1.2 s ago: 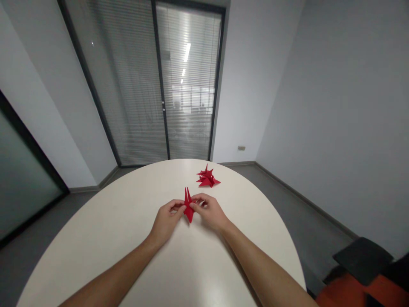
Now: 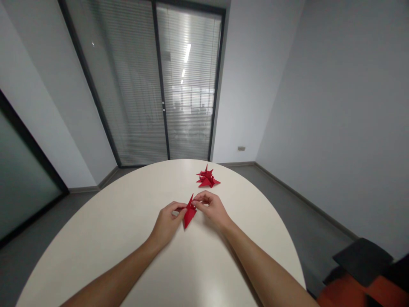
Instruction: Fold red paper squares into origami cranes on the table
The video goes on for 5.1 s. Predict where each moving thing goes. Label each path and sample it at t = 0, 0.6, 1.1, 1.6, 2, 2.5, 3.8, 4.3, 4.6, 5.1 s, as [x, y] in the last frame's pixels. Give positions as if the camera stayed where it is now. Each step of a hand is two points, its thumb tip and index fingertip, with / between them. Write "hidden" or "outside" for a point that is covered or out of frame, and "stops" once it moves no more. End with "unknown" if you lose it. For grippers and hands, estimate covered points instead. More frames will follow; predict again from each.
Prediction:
red origami paper crane: [190, 213] [190, 216] [189, 210] [189, 210] [188, 210] [188, 210] [185, 203] [187, 205] [188, 206] [185, 204]
left hand: [187, 209]/[189, 208] [188, 212]/[186, 202] [186, 210]/[184, 204] [187, 210]/[185, 203] [185, 208]/[184, 203] [184, 208]/[185, 203] [179, 207]/[182, 203] [182, 207]/[182, 203] [183, 207]/[182, 202] [183, 206]/[179, 200]
right hand: [193, 203]/[195, 200] [196, 198]/[196, 197] [194, 199]/[194, 196] [195, 198]/[195, 198] [196, 196]/[194, 198] [197, 198]/[193, 199] [194, 198]/[192, 195] [195, 200]/[193, 200] [195, 197]/[198, 195] [193, 201]/[194, 189]

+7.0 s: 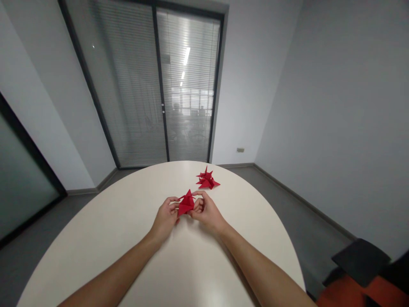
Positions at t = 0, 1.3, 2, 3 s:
red origami paper crane: [187, 204] [215, 193] [214, 188] [214, 188]
left hand: [185, 211]/[179, 200] [186, 218]/[186, 206] [178, 216]/[182, 206] [177, 215]/[182, 206]
right hand: [188, 214]/[191, 197] [215, 195]/[223, 191] [186, 221]/[183, 207] [196, 202]/[191, 197]

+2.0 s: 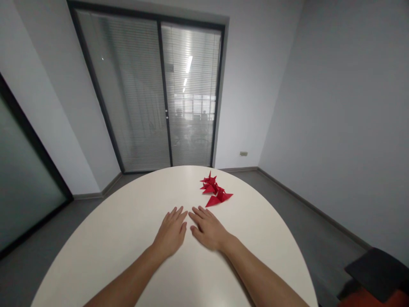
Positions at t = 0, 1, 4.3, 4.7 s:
red origami paper crane: [219, 198] [219, 198] [214, 208] [212, 209]
right hand: [192, 229]/[188, 214] [202, 209]/[197, 203] [216, 188]/[211, 196] [210, 195]/[210, 190]

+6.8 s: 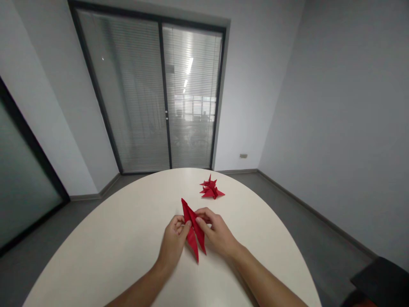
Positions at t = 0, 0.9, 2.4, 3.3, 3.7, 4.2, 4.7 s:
red origami paper crane: [193, 229] [195, 224] [198, 225] [193, 228] [187, 222] [192, 217] [199, 217]
left hand: [193, 221]/[189, 223] [190, 217]/[188, 214] [188, 219]/[187, 217] [188, 219]/[185, 223] [178, 215]/[178, 216] [179, 217]/[177, 212] [181, 217]/[185, 217]
right hand: [197, 219]/[193, 215] [204, 209]/[201, 213] [208, 207]/[210, 206] [194, 215]/[200, 219] [197, 216]/[198, 214] [202, 212]/[204, 202] [207, 205]/[203, 201]

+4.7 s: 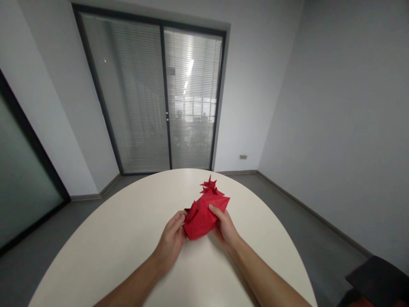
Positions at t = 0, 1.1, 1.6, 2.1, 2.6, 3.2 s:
red origami paper crane: [203, 216] [190, 213] [189, 237] [206, 254] [199, 254] [193, 244]
left hand: [186, 216]/[189, 216] [175, 205]/[177, 199] [168, 212]/[172, 203] [187, 223]/[186, 225] [189, 219]/[184, 223] [178, 212]/[177, 214]
right hand: [210, 205]/[206, 201] [203, 210]/[197, 207] [220, 203]/[216, 200] [199, 233]/[202, 231] [208, 239]/[199, 227] [210, 234]/[211, 232]

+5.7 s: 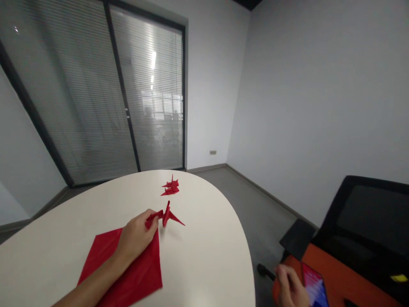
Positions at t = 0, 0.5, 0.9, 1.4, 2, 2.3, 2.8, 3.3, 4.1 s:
red origami paper crane: [166, 216] [129, 240] [137, 226] [135, 223] [124, 225] [116, 226] [123, 225] stops
left hand: [157, 217]/[160, 219] [125, 239]/[129, 235] [128, 226]/[129, 227] [129, 223]/[124, 216] [122, 228]/[126, 224] [114, 225]/[119, 221] [117, 226]/[126, 216] [122, 234]/[131, 226] [119, 232]/[125, 220]
right hand: [277, 270]/[275, 275] [117, 255]/[130, 233] [133, 238]/[142, 223] [133, 231]/[138, 226] [132, 226]/[132, 216] [131, 222]/[124, 216] [134, 222]/[131, 220] [128, 217]/[129, 216] [126, 225]/[128, 220]

